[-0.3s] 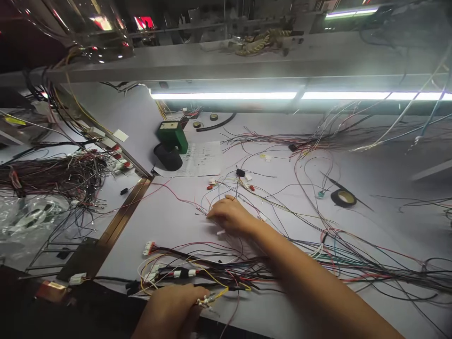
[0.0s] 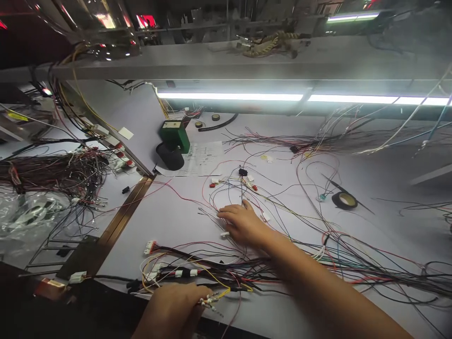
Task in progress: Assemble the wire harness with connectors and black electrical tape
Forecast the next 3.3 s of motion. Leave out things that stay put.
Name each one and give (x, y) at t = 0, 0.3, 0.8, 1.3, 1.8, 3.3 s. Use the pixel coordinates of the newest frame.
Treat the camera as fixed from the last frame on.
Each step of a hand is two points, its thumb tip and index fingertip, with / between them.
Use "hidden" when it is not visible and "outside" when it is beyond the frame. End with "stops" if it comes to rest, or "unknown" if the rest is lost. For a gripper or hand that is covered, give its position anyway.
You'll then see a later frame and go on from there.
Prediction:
wire harness with yellow leads and metal terminals: (210, 300) (210, 301) (211, 304) (198, 295) (208, 293) (196, 252)
left hand: (202, 308)/(211, 300) (199, 307)/(210, 299) (203, 313)/(215, 302) (187, 306)/(198, 292) (203, 292)/(208, 288) (206, 219)/(217, 224)
right hand: (226, 224)/(217, 217) (237, 228)/(229, 223) (239, 231)/(231, 228) (257, 214)/(252, 205) (231, 230)/(227, 231) (233, 245)/(233, 249)

